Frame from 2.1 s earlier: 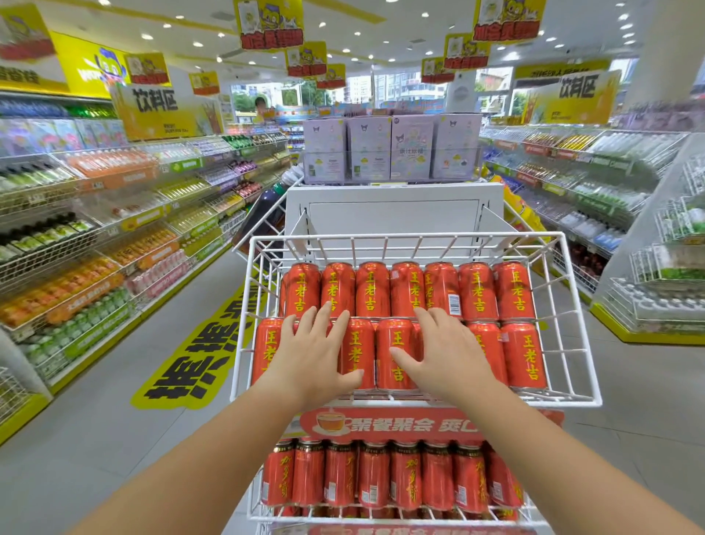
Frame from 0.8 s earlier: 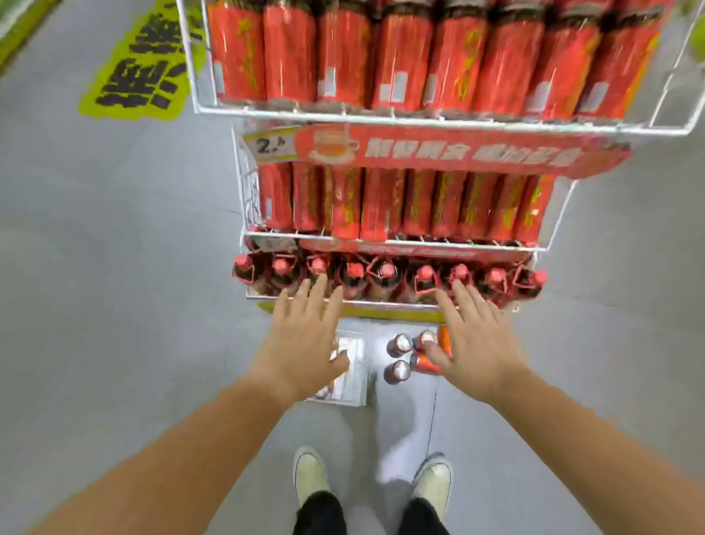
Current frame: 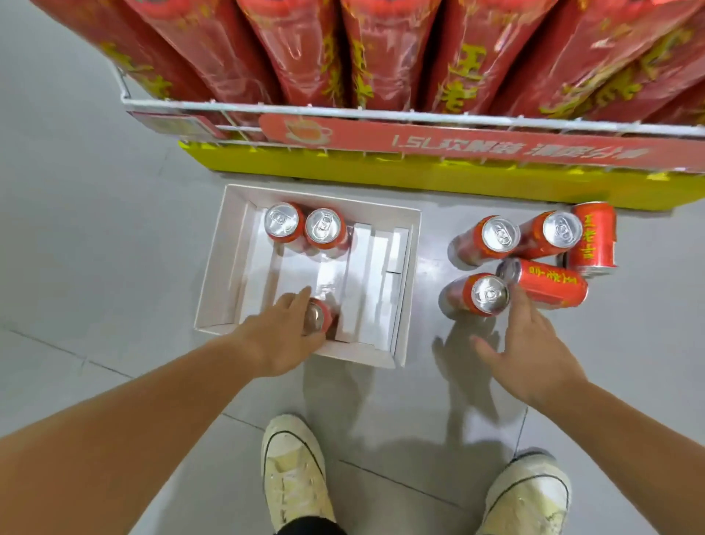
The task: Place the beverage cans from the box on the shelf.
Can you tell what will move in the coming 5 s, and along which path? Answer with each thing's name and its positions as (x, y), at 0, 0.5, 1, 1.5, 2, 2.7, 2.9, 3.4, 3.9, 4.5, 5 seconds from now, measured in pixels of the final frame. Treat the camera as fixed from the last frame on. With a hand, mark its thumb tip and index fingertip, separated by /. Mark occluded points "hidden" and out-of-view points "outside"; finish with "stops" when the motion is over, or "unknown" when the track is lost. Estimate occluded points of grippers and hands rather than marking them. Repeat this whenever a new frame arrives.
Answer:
red herbal tea can: (318, 317) (324, 291) (346, 262) hidden hidden hidden hidden hidden hidden hidden hidden
red herbal tea can: (476, 295) (470, 290) (509, 284) hidden hidden hidden hidden hidden hidden hidden hidden
left hand: (325, 332)/(308, 282) (329, 310)/(320, 264) (362, 262)/(357, 220) unknown
right hand: (471, 337)/(511, 277) (461, 299)/(479, 265) (497, 269)/(513, 245) unknown

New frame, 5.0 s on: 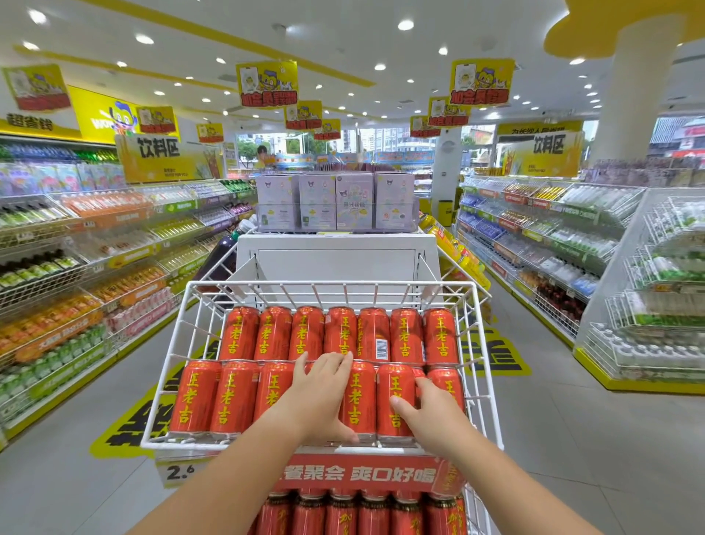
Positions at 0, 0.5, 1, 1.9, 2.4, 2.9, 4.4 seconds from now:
left hand: (361, 436)/(350, 348) (361, 437)/(341, 358) outside/(305, 461) outside outside outside outside
right hand: (391, 393)/(401, 384) (391, 402)/(414, 358) outside/(396, 481) outside outside outside outside

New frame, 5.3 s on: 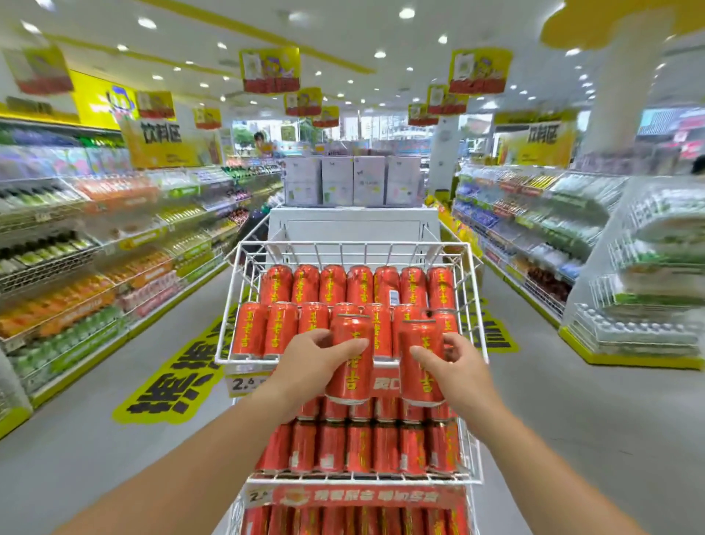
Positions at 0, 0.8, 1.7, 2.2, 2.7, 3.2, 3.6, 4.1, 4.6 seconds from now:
red herbal tea can: (350, 359) (396, 268) (371, 274) (292, 271) (272, 277) (267, 268) (261, 275) stops
red herbal tea can: (422, 362) (448, 319) (437, 330) stops
left hand: (367, 342)/(358, 347) (410, 255)/(401, 259) (381, 261)/(377, 264) (302, 259)/(294, 262) (276, 262)/(262, 261) (279, 267)/(258, 248) (271, 289)/(247, 261) (269, 324)/(256, 306) (299, 443)/(276, 402)
right hand: (408, 345)/(424, 338) (440, 303)/(456, 306) (431, 315)/(443, 317) (368, 290)/(395, 274) (314, 305)/(338, 285) (309, 297)/(330, 274) (309, 313)/(333, 306) (301, 338)/(326, 308) (347, 447)/(365, 402)

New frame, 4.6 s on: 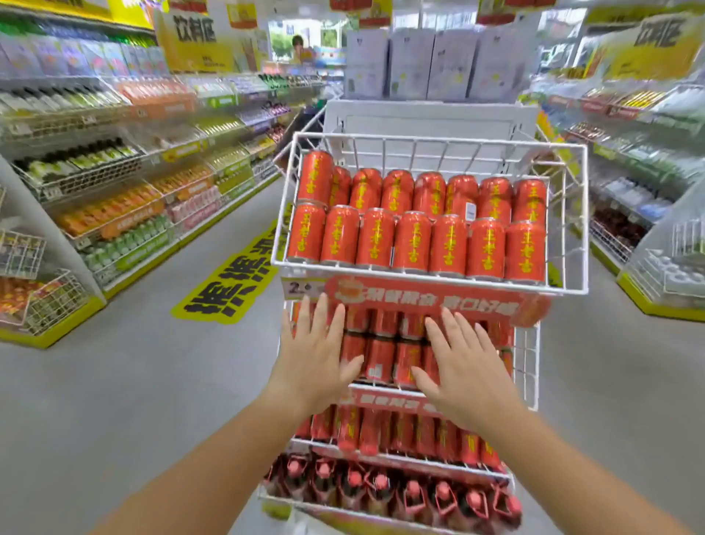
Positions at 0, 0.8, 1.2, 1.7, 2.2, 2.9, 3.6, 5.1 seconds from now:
red herbal tea can: hidden outside outside outside outside (435, 439) (395, 196) (351, 179)
red herbal tea can: hidden outside outside outside outside (504, 458) (492, 234) (383, 186)
left hand: (361, 356)/(335, 314) outside outside outside outside (452, 434)/(424, 421) (419, 170)/(389, 188) (363, 168)/(339, 167)
right hand: (415, 366)/(432, 323) outside outside outside outside (491, 447)/(505, 429) (480, 208)/(507, 203) (368, 164)/(397, 165)

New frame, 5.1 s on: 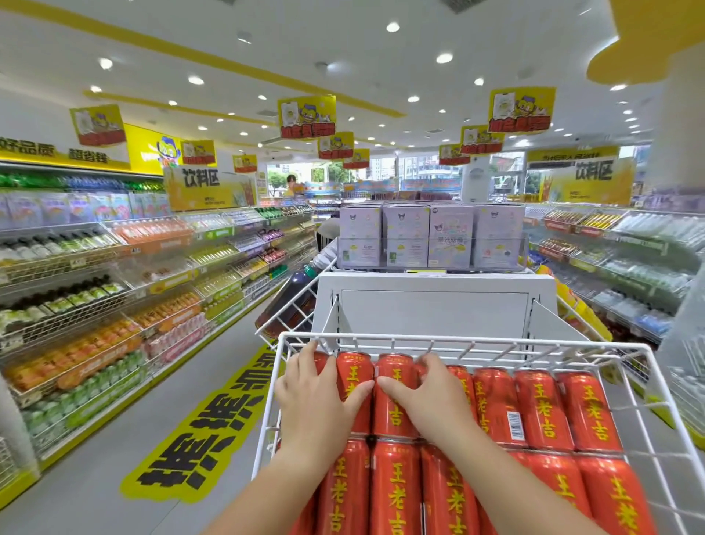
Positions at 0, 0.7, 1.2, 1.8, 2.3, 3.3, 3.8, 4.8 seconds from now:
red herbal tea can: (395, 395) (396, 394) (386, 383) stops
left hand: (369, 379)/(337, 367) (355, 396)/(332, 359) (413, 504)/(381, 411) outside outside outside outside outside
right hand: (375, 376)/(410, 362) (384, 383)/(407, 369) (464, 496)/(471, 416) outside outside outside outside outside

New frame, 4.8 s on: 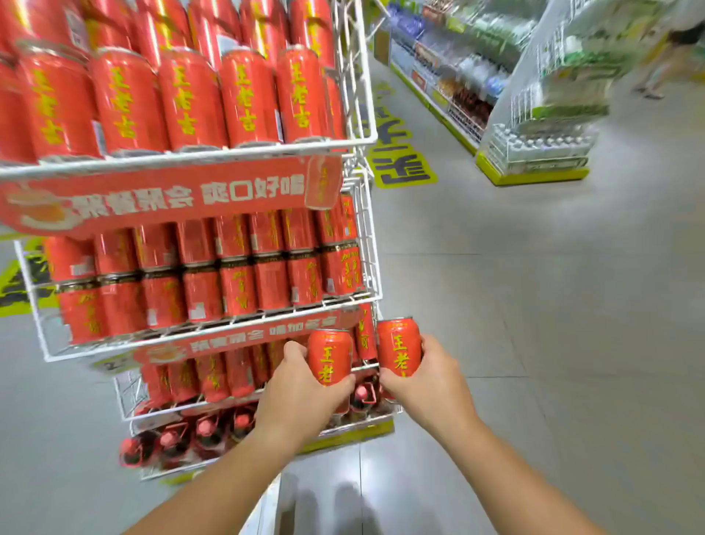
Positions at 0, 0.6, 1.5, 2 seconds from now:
red herbal tea can: (331, 364) outside outside outside
red herbal tea can: (399, 355) (275, 33) outside outside
left hand: (359, 374)/(317, 360) (187, 60)/(118, 39) outside outside
right hand: (381, 370)/(402, 353) (248, 96)/(305, 64) outside outside

